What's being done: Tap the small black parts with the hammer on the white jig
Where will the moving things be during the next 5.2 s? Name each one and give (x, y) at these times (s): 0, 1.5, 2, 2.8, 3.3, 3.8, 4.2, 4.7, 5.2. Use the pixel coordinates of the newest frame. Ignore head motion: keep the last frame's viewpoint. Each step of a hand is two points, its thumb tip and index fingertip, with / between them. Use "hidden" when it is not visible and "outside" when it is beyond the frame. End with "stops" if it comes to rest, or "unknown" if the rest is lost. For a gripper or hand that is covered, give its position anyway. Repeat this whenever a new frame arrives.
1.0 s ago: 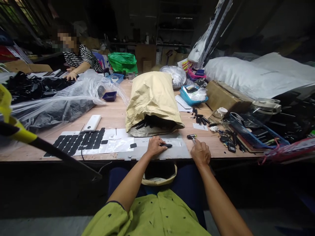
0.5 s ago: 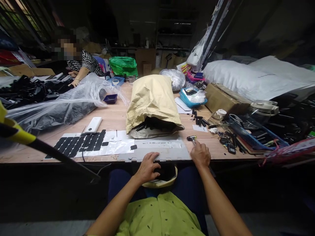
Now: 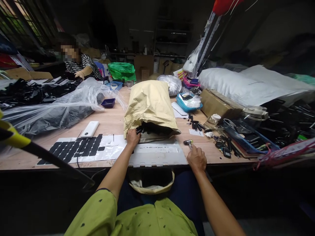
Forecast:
small hammer: (190, 146) (172, 152) (169, 152) (188, 146) (187, 145) (187, 146) (186, 145) (186, 145) (173, 150)
small black part: (139, 131) (162, 148) (162, 148) (161, 164) hidden hidden hidden hidden hidden
small black part: hidden hidden hidden hidden hidden (139, 133) (158, 144) (160, 148) (162, 149)
left hand: (139, 133)/(138, 131) (163, 150)/(164, 148) (163, 150)/(164, 148) (161, 169)/(163, 164) (141, 137)/(143, 137) (139, 135)/(139, 133) (160, 147)/(159, 144) (159, 150)/(161, 148) (161, 151)/(164, 148)
right hand: (192, 150)/(191, 146) (175, 156)/(170, 150) (171, 156)/(167, 151) (190, 150)/(188, 146) (189, 150)/(188, 145) (188, 150)/(187, 146) (187, 150)/(187, 145) (188, 150)/(186, 145) (174, 155)/(170, 150)

